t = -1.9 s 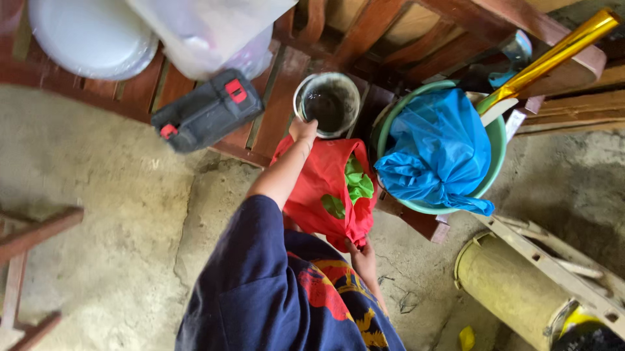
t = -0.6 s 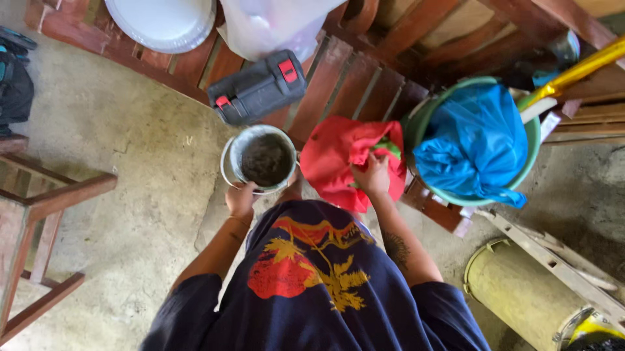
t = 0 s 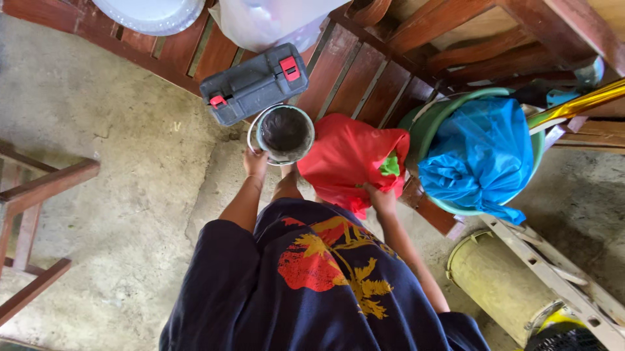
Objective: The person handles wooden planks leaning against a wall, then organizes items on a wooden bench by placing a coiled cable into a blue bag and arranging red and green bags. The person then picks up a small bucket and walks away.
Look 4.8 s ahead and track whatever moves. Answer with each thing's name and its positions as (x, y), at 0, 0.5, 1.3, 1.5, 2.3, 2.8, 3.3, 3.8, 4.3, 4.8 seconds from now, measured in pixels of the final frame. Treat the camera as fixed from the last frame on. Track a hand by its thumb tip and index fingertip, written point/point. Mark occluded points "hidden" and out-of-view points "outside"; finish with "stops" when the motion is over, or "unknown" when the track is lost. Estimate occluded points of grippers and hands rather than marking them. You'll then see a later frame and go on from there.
red bag with green contents: (352, 161) (362, 159) (380, 111) (380, 97) (370, 99) (358, 99) (340, 83) (362, 88) (380, 107) (388, 113)
left hand: (267, 146)/(260, 145) (261, 146)/(247, 154) (381, 118)/(369, 110) (383, 109)/(382, 108) (396, 110)/(406, 99) (317, 90)/(324, 72) (302, 71)/(301, 69) (358, 72)/(362, 71) (417, 83)/(420, 82) (443, 160)/(441, 158)
right hand: (365, 184)/(368, 179) (392, 175)/(389, 163) (421, 139)/(431, 134) (411, 120)/(417, 113) (382, 148)/(380, 143) (393, 107)/(382, 115) (354, 113)/(357, 111) (406, 107)/(387, 112) (393, 133)/(392, 129) (365, 145)/(356, 143)

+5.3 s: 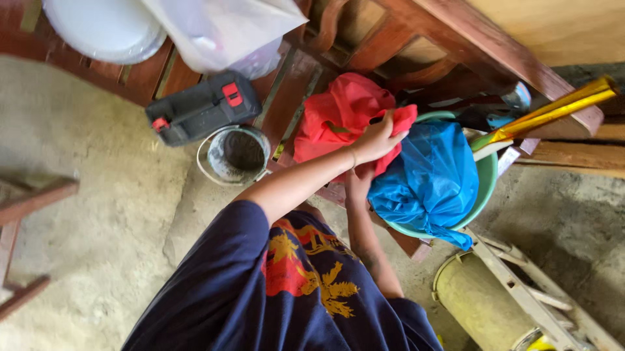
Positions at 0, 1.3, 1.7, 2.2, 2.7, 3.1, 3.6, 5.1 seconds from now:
small grey bucket with white handle: (239, 154) (215, 164) (211, 166) (211, 175) (202, 184) (208, 184) (230, 228) outside
red bag with green contents: (347, 122) (333, 132) (330, 131) (330, 131) (330, 131) (330, 131) (330, 131) hidden
left hand: (405, 134)/(396, 113) (220, 152)/(205, 143) (207, 157)/(191, 155) (233, 172)/(223, 163) (225, 167)/(225, 168) (253, 169)/(248, 172) (256, 198)/(255, 199) (158, 325)/(165, 317)
right hand: (349, 159)/(355, 155) (349, 120)/(356, 107) (281, 158)/(280, 153) (248, 178)/(248, 173) (255, 178)/(255, 174) (255, 175)/(255, 170) (269, 200)/(260, 193) (192, 286)/(182, 280)

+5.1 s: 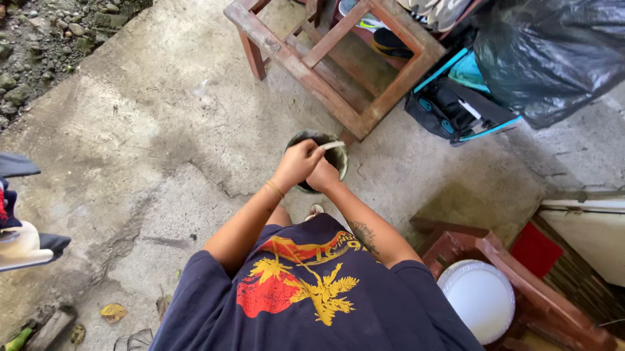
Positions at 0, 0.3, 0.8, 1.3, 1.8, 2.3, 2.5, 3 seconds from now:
small grey bucket with white handle: (318, 160) (300, 105) (268, 67) (283, 86) (292, 95) (337, 133) stops
left hand: (324, 150)/(317, 153) (315, 102)/(309, 108) (301, 78)/(297, 82) (304, 80)/(306, 76) (284, 90)/(297, 80) (288, 94)/(301, 68) (301, 84)/(313, 52) (302, 75)/(318, 41)
right hand: (304, 166)/(306, 157) (295, 145)/(304, 140) (283, 126)/(287, 127) (287, 133)/(291, 133) (284, 135)/(288, 135) (316, 119)/(330, 109) (323, 108)/(352, 92) (325, 87)/(352, 69)

